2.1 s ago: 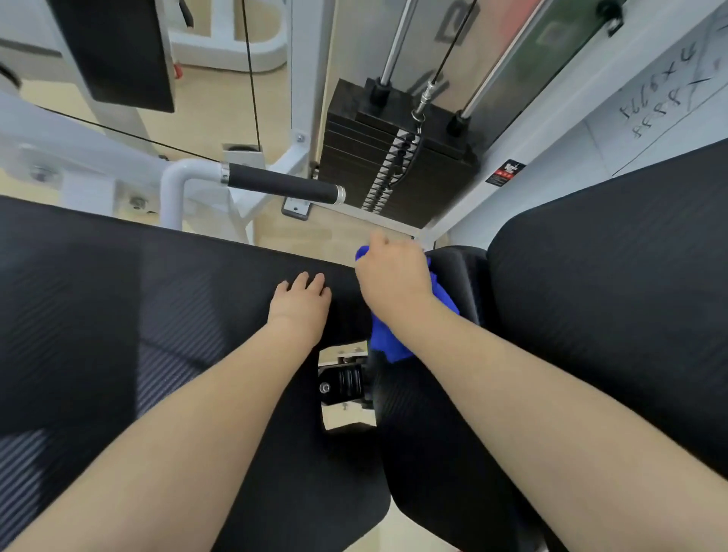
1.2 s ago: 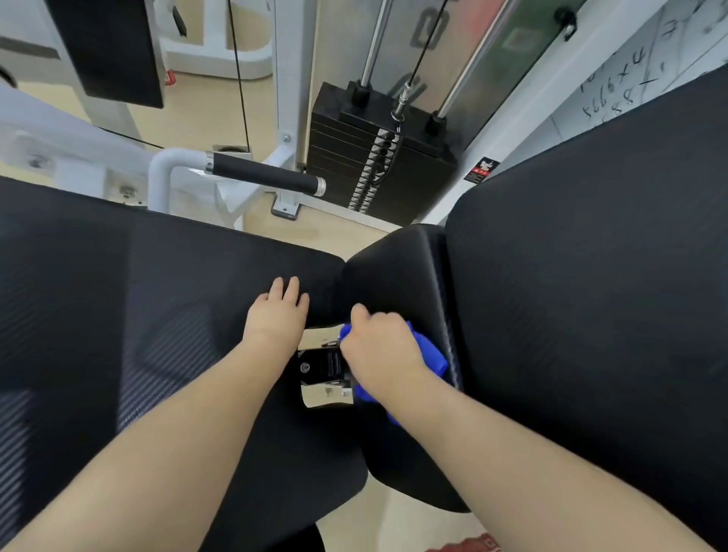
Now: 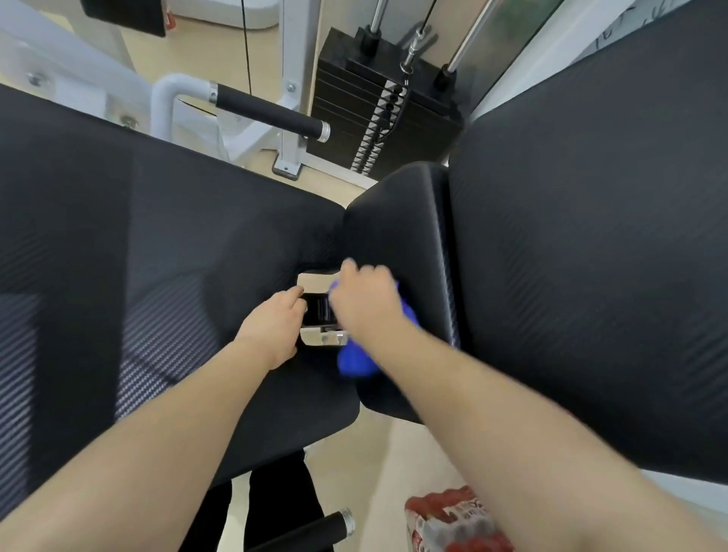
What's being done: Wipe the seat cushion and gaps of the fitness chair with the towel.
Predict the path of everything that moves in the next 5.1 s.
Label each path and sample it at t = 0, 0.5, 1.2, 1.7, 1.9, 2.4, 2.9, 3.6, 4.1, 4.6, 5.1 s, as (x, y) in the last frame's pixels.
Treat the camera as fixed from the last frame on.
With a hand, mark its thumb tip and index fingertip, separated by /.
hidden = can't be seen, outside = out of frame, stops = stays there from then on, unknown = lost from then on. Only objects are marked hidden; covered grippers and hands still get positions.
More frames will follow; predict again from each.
blue towel: (369, 332) (385, 394) (401, 394) (454, 410) (486, 404) (527, 413) (394, 458) (395, 422) (413, 422) (468, 442) (487, 431)
left hand: (297, 340)/(305, 295) (292, 341)/(305, 307) (363, 354)/(406, 310) (372, 320)/(426, 284) (405, 329)/(455, 301) (396, 339)/(438, 301) (383, 391)/(447, 379) (412, 379)/(462, 393) (413, 385)/(461, 388) (404, 394)/(457, 393) (529, 376)/(623, 367)
right hand: (345, 293)/(341, 287) (343, 379)/(342, 366) (413, 420)/(406, 397) (459, 460)/(441, 414) (505, 414)/(504, 371) (490, 439)/(485, 417) (414, 460)/(429, 441) (425, 423)/(429, 416) (435, 420)/(443, 410) (505, 437)/(521, 433) (560, 435)/(574, 436)

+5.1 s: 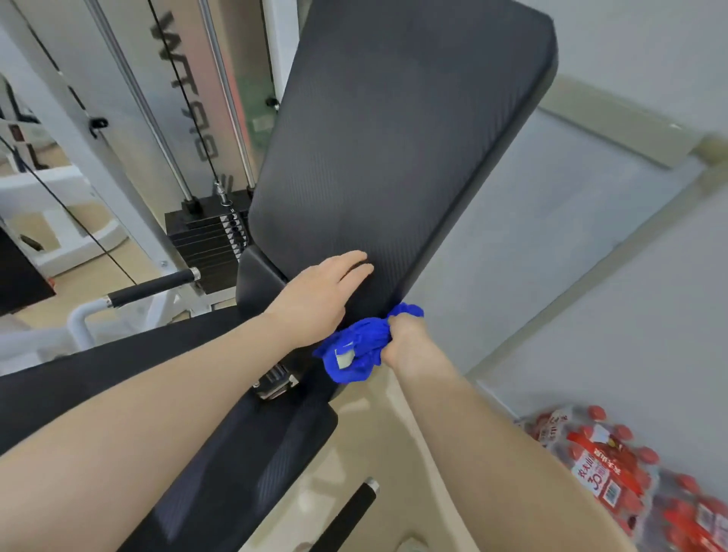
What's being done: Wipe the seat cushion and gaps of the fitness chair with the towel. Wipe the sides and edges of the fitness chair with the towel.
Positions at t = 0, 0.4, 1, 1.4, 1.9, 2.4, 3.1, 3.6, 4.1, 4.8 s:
blue towel: (362, 345) (406, 311) (419, 294) (486, 195) (528, 130) (551, 77) (543, 46) (542, 40) outside (465, 2)
left hand: (324, 300)/(356, 268) (372, 284)/(406, 216) (361, 297)/(400, 223) (387, 267)/(418, 232) (445, 197)/(478, 86) (448, 192)/(494, 70) (463, 164)/(503, 76) (471, 39)/outside (446, 47)/(395, 25) (479, 14)/(395, 21)
right hand: (397, 318)/(393, 312) (411, 317)/(409, 300) (428, 288)/(424, 268) (488, 197)/(487, 174) (527, 129)/(526, 114) (557, 58)/(551, 41) (548, 15)/(541, 26) (548, 14)/(543, 16) outside/(468, 9) outside

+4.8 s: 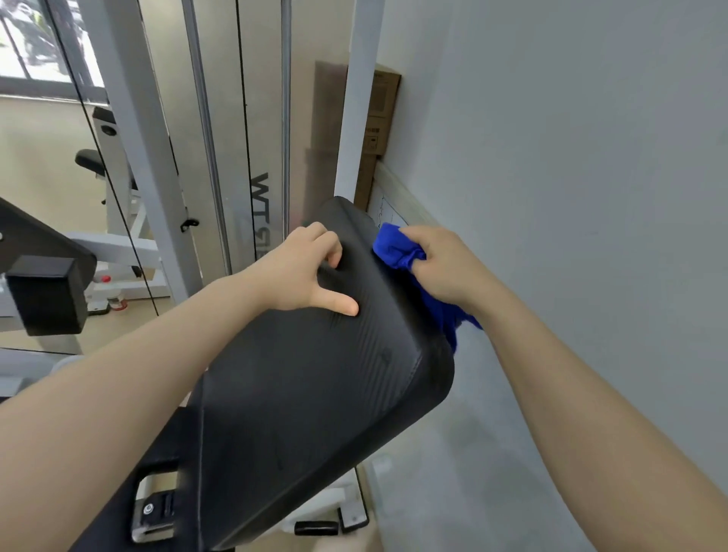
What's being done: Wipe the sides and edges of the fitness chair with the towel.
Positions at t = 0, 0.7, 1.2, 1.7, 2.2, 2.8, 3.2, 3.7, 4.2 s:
blue towel: (414, 269) (361, 200) (334, 192) (355, 196) (325, 195) (290, 242) (264, 275) (257, 296) (234, 319)
left hand: (363, 310)/(333, 268) (342, 274)/(333, 264) (297, 277)/(286, 266) (294, 282)/(290, 265) (244, 283)/(261, 278) (231, 343)/(237, 315) (225, 353)/(227, 329) (209, 378)/(213, 348) (193, 426)/(196, 379)
right hand: (427, 258)/(410, 262) (372, 199)/(353, 199) (350, 189)/(331, 195) (369, 193)/(360, 198) (304, 207)/(306, 212) (277, 256)/(284, 259) (242, 286)/(254, 295) (224, 307)/(241, 314) (218, 332)/(222, 329)

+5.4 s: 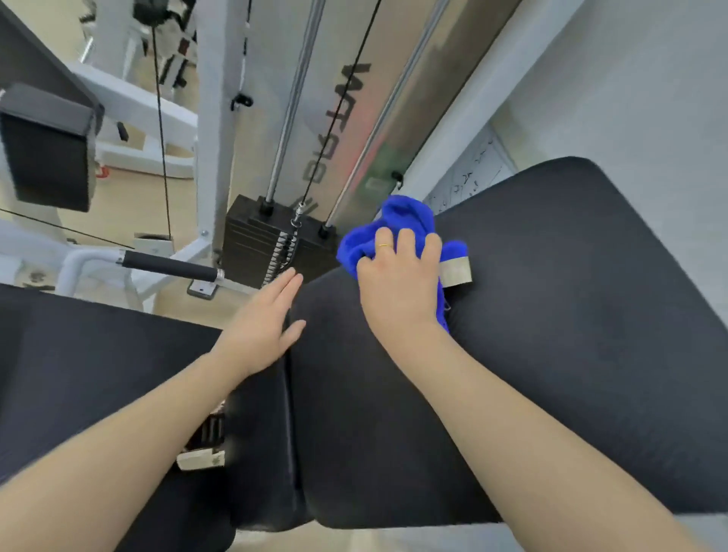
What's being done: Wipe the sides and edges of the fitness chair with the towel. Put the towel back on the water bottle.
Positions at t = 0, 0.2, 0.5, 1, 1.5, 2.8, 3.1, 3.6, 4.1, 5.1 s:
blue towel: (398, 245) (487, 287) (533, 418) (487, 409) (523, 383) outside outside outside outside outside
left hand: (304, 319)/(299, 272) (397, 351)/(387, 284) (414, 425)/(393, 338) (344, 440)/(364, 400) (289, 449)/(308, 430) outside outside outside outside outside
right hand: (383, 286)/(381, 280) (466, 330)/(466, 326) (528, 446)/(518, 447) (472, 449)/(457, 436) (532, 394)/(510, 368) outside outside outside outside outside

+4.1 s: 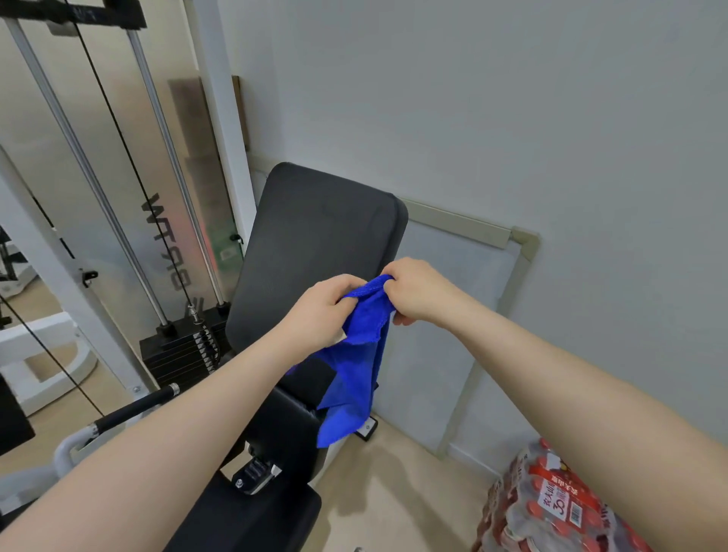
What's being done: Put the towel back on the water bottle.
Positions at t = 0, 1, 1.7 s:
blue towel: (355, 355) (476, 366) (596, 420)
left hand: (352, 294)/(372, 294) (474, 349)/(472, 354) (580, 397)/(565, 400)
right hand: (401, 290)/(385, 298) (507, 315)/(492, 324) (646, 399)/(640, 416)

